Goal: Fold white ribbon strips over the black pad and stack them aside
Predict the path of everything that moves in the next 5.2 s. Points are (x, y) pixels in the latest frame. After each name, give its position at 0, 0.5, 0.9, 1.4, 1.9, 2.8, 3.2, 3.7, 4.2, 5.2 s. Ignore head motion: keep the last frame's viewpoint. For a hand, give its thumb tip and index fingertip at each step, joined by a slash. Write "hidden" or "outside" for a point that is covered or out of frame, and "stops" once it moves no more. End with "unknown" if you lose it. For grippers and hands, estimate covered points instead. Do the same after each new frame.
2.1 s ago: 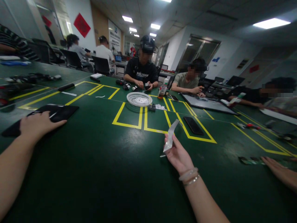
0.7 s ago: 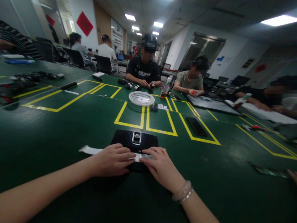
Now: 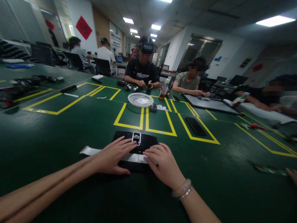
glossy black pad (monitor base): (133, 151) (129, 149) (93, 116) (50, 120) (49, 120) (49, 120) (50, 119) (125, 142) (135, 154) (137, 153)
white ribbon cable strip: (119, 155) (116, 154) (87, 126) (51, 126) (67, 125) (125, 151) (127, 149) (163, 131) (138, 142) (125, 154)
left hand: (129, 172)/(138, 146) (127, 166)/(135, 145) (102, 126)/(99, 116) (70, 120)/(61, 120) (79, 123)/(78, 124) (101, 123)/(97, 116) (70, 121)/(56, 121) (117, 156)/(124, 135) (128, 170)/(139, 156) (130, 174)/(142, 148)
right hand: (148, 158)/(142, 154) (151, 155)/(144, 150) (154, 152)/(147, 147) (153, 153)/(146, 148) (153, 154)/(146, 149) (148, 162)/(144, 157) (148, 160)/(144, 155) (167, 143)/(167, 136) (154, 152)/(151, 147) (150, 158)/(147, 156)

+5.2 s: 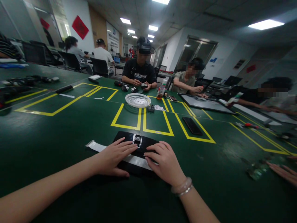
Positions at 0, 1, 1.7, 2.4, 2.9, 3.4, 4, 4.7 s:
glossy black pad (monitor base): (134, 154) (42, 120) (43, 122) (43, 122) (43, 122) (86, 137) (132, 154) (131, 152)
white ribbon cable strip: (122, 155) (42, 126) (53, 128) (117, 154) (116, 156) (149, 134) (141, 132) (115, 158)
left hand: (128, 175)/(139, 148) (63, 123)/(53, 119) (73, 123)/(68, 121) (119, 160)/(130, 152) (77, 123)/(72, 123) unknown
right hand: (147, 158)/(144, 157) (148, 157)/(145, 158) (147, 158)/(145, 158) (143, 164)/(137, 158) (143, 167)/(137, 161) (157, 147)/(154, 141) (157, 150)/(153, 143) (143, 166)/(138, 162)

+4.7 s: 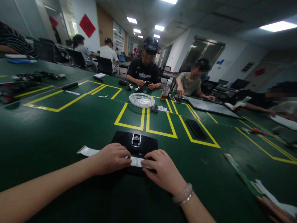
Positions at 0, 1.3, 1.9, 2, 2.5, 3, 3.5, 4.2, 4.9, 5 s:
glossy black pad (monitor base): (133, 152) (93, 116) (56, 119) (56, 119) (56, 119) (56, 119) (57, 118) (93, 122) (128, 147) (128, 147)
white ribbon cable strip: (118, 158) (86, 127) (56, 126) (56, 126) (93, 129) (119, 155) (128, 146) (167, 127) (119, 152) (118, 154)
left hand: (127, 162)/(130, 162) (102, 129)/(99, 119) (77, 118)/(69, 117) (77, 118)/(69, 117) (102, 129)/(104, 120) (123, 163)/(134, 150) (79, 118)/(66, 116) (99, 132)/(98, 120) (127, 170)/(129, 163) (126, 165)/(130, 160)
right hand: (145, 168)/(140, 163) (148, 162)/(143, 156) (148, 163)/(142, 159) (148, 163)/(142, 159) (148, 163)/(142, 158) (145, 167)/(140, 162) (148, 162)/(144, 155) (172, 140)/(172, 136) (148, 158)/(143, 153) (147, 161)/(141, 157)

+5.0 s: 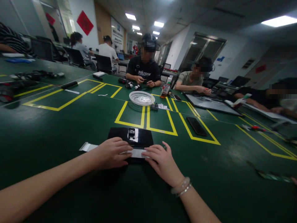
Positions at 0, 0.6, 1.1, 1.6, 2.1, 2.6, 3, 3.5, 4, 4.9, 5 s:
glossy black pad (monitor base): (129, 144) (130, 145) (124, 135) (70, 114) (63, 117) (63, 117) (63, 117) (65, 116) (128, 137) (133, 151) (133, 151)
white ribbon cable strip: (119, 151) (120, 152) (115, 144) (68, 121) (66, 121) (117, 145) (124, 150) (154, 128) (173, 117) (157, 122) (157, 122)
left hand: (127, 162)/(131, 157) (126, 164)/(134, 143) (122, 151)/(127, 134) (85, 120)/(78, 114) (80, 119)/(73, 119) (116, 147)/(121, 143) (115, 140)/(119, 134) (83, 118)/(73, 112) (117, 152)/(132, 143) (128, 173)/(143, 160) (128, 174)/(144, 157)
right hand: (148, 158)/(142, 154) (146, 162)/(142, 155) (149, 158)/(143, 150) (149, 159)/(144, 157) (148, 160)/(144, 158) (146, 163)/(143, 159) (148, 161)/(145, 155) (163, 141)/(164, 139) (179, 137)/(181, 134) (171, 139)/(172, 136) (171, 139)/(172, 136)

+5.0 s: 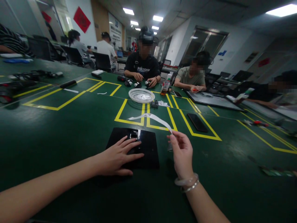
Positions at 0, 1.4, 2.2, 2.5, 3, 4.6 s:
glossy black pad (monitor base): (133, 148) (131, 148) (56, 110) (45, 117) stops
white ribbon cable strip: (157, 118) (121, 152) (56, 117) (46, 121) (55, 123) (131, 140)
left hand: (129, 171)/(144, 154) (126, 168)/(137, 140) (77, 114)/(65, 107) (70, 116)/(54, 115) (72, 118)/(63, 121) (72, 115)/(54, 110)
right hand: (171, 135)/(172, 132) (146, 159)/(143, 154) (150, 153)/(148, 153) (150, 154)/(147, 154) (149, 155)/(146, 155) (153, 151)/(151, 146)

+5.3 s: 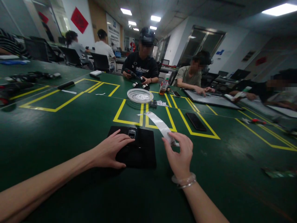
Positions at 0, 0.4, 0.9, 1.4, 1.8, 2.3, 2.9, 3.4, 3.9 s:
glossy black pad (monitor base): (130, 147) (130, 147) (130, 147) (130, 147) (131, 148) (116, 127) (50, 114) (41, 119) (41, 119)
white ribbon cable strip: (161, 126) (139, 132) (124, 144) (119, 150) (117, 150) (106, 133) (46, 120) (37, 127) hidden
left hand: (124, 165)/(135, 140) (121, 140)/(126, 124) (108, 143)/(121, 137) (115, 146)/(105, 143) (126, 170)/(136, 141) (115, 142)/(119, 125) (72, 115)/(58, 111) (69, 116)/(50, 116) unknown
right hand: (166, 139)/(168, 135) (154, 147)/(155, 142) (146, 153)/(142, 149) (142, 160)/(139, 157) (148, 152)/(143, 144) (155, 145)/(151, 138) (153, 147)/(149, 140) stops

